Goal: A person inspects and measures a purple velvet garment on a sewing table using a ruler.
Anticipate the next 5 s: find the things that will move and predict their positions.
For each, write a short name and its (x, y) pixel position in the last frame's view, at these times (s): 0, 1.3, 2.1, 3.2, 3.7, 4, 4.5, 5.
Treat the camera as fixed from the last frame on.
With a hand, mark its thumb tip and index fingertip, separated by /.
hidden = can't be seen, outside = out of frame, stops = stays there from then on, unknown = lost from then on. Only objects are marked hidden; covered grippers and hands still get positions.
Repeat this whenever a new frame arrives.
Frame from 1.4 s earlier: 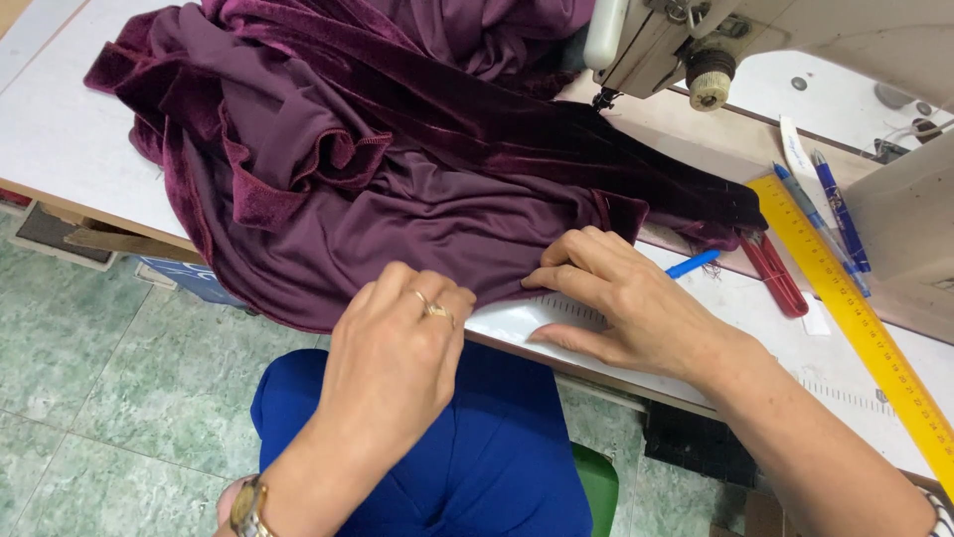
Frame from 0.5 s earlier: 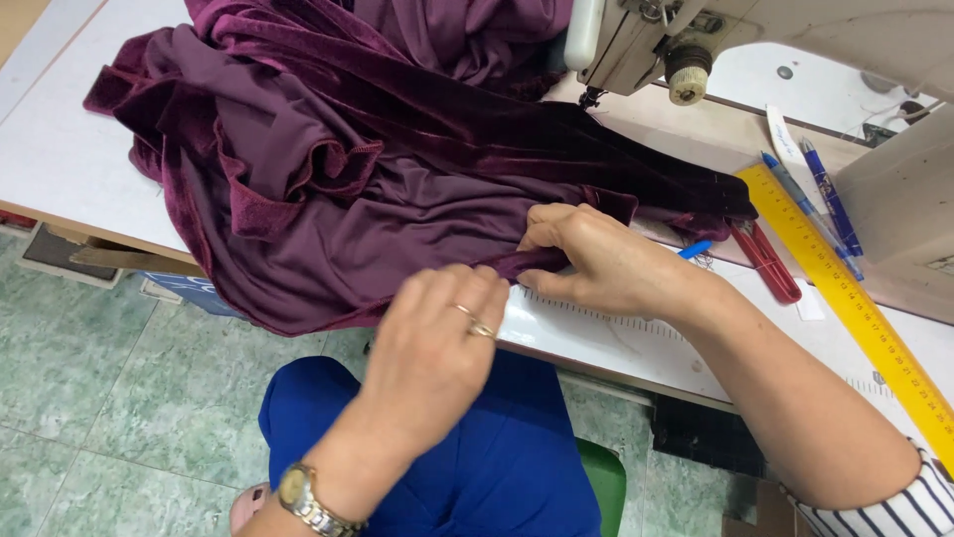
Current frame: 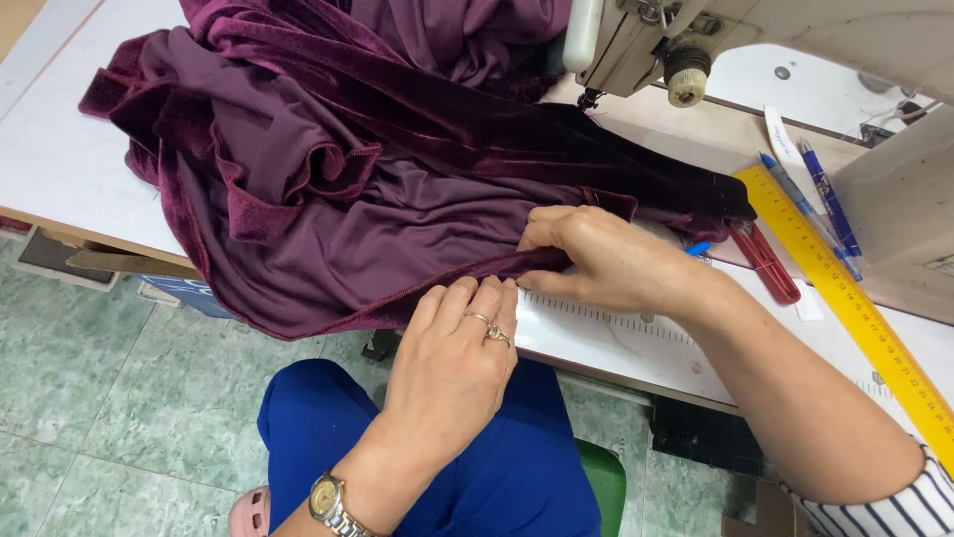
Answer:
left hand: (505, 318)/(512, 280) (362, 329)/(344, 313) (351, 301)/(346, 292) (517, 323)/(516, 279) (512, 324)/(518, 278) (505, 324)/(515, 278) (503, 326)/(514, 276) (509, 299)/(509, 281)
right hand: (523, 283)/(524, 270) (541, 299)/(514, 292) (541, 299)/(511, 293) (549, 295)/(519, 286) (556, 292)/(526, 283) (605, 234)/(582, 224) (564, 248)/(547, 216) (559, 255)/(537, 224)

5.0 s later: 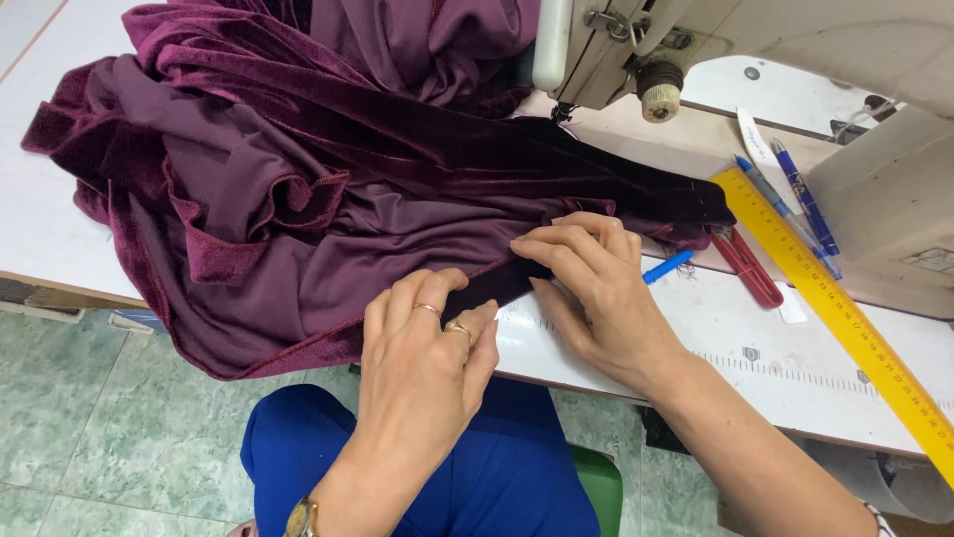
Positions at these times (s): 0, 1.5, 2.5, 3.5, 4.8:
purple velvet garment: (358, 179) (358, 180) (358, 180) (363, 191) (369, 136)
left hand: (491, 326)/(490, 305) (469, 346)/(489, 308) (414, 341)/(388, 291) (427, 416)/(444, 397) (368, 249)/(350, 176)
right hand: (540, 277)/(515, 246) (529, 311)/(497, 302) (559, 273)/(536, 264) (581, 307)/(545, 327) (548, 229)/(524, 211)

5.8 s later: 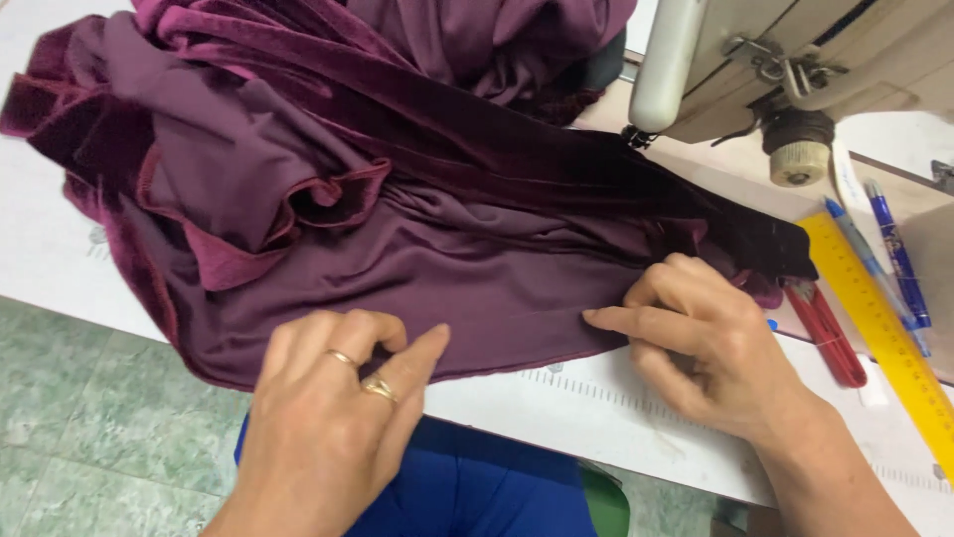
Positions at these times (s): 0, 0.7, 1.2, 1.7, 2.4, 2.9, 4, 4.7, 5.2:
left hand: (422, 364)/(446, 333) (504, 341)/(523, 322) (498, 336)/(508, 327) (493, 339)/(511, 321) (474, 358)/(500, 320) (484, 352)/(485, 326) (478, 355)/(481, 317) (529, 395)/(530, 345) (525, 422)/(526, 348)
right hand: (638, 323)/(587, 317) (621, 328)/(569, 315) (613, 329)/(561, 317) (611, 329)/(560, 316) (581, 376)/(565, 317) (582, 351)/(575, 322) (571, 313)/(570, 300) (557, 316)/(578, 297) (609, 301)/(605, 283)

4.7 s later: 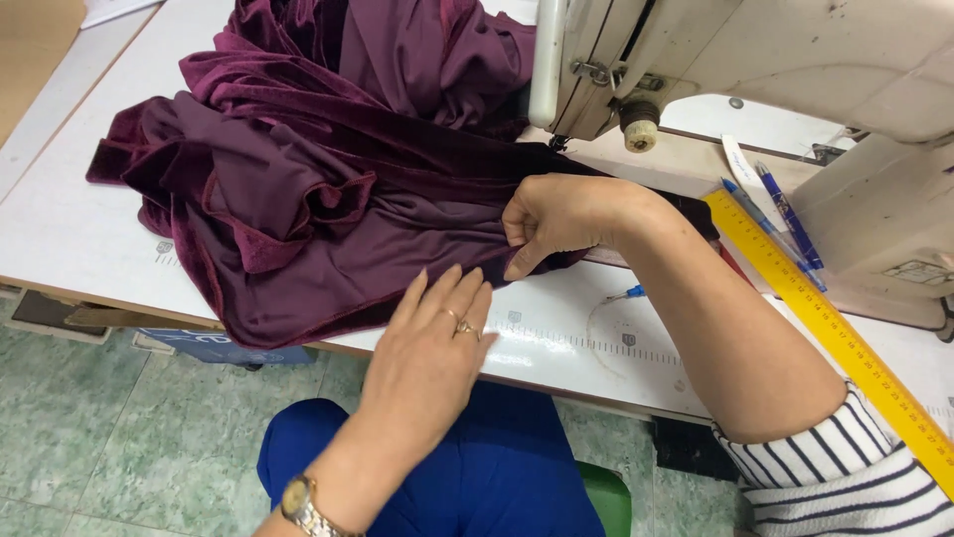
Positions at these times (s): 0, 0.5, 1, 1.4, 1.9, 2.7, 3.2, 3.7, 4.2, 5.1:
purple velvet garment: (380, 179) (379, 176) (384, 183) (377, 180) (373, 174) (375, 170) (373, 181) (358, 192) (347, 174) (275, 123)
left hand: (492, 330)/(488, 290) (489, 346)/(485, 292) (496, 364)/(490, 307) (451, 364)/(450, 317) (432, 310)/(444, 296) (414, 278)/(432, 270) (370, 344)/(363, 355) (332, 373)/(341, 362) (364, 340)/(305, 290) (116, 67)/(91, 51)
right hand: (511, 275)/(525, 259) (540, 249)/(538, 239) (547, 333)/(522, 294) (540, 330)/(523, 285) (544, 286)/(522, 271) (533, 250)/(528, 264) (559, 288)/(562, 295) (472, 385)/(455, 337) (607, 198)/(565, 195) (664, 350)/(642, 324)

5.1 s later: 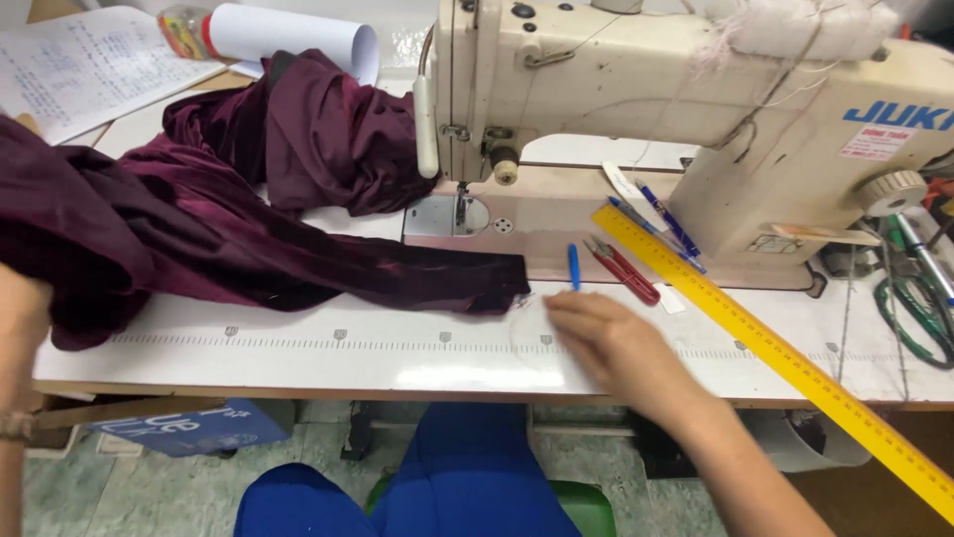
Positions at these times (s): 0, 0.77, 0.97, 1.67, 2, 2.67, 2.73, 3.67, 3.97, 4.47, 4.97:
purple velvet garment: (224, 209) (220, 217) (225, 236) (271, 241) (289, 242) (256, 247) (259, 249) (263, 252) stops
long yellow ruler: (775, 355) (775, 355) (775, 355) (783, 357) (797, 363) (646, 401) (652, 413) (627, 467) (622, 461) (623, 459) (622, 443)
right hand: (563, 338)/(543, 321) (514, 276)/(502, 266) (508, 297)/(491, 284) (694, 313)/(688, 295) (745, 355)/(730, 297) (650, 424)/(628, 349) (643, 421)/(626, 350) (608, 491)/(592, 412) (605, 491)/(589, 413) (607, 490)/(589, 413) (621, 470)/(603, 399)

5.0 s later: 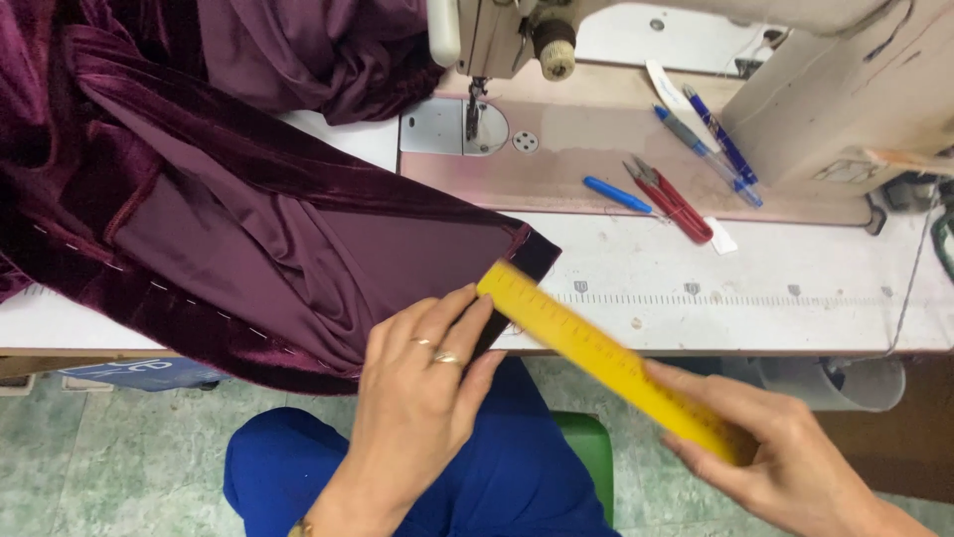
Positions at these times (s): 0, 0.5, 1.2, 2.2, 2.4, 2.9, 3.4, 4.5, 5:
purple velvet garment: (216, 179) (196, 174) (131, 188) (28, 162) (40, 164) (73, 144) (52, 144) (62, 153) (60, 152)
long yellow ruler: (689, 422) (729, 240) (711, 210) stops
left hand: (494, 351)/(482, 301) (420, 398)/(428, 385) (262, 351)/(312, 347) (92, 361)/(132, 344) (176, 371)/(173, 420) (205, 314)/(223, 295) (246, 330)/(240, 330) stops
right hand: (670, 441)/(651, 361) (690, 239)/(689, 173) (469, 294)/(477, 276) (351, 224)/(302, 193) (364, 204)/(335, 178) (375, 187)/(364, 177) (370, 218)/(346, 184) (367, 204)/(342, 180) (367, 201)/(341, 181)

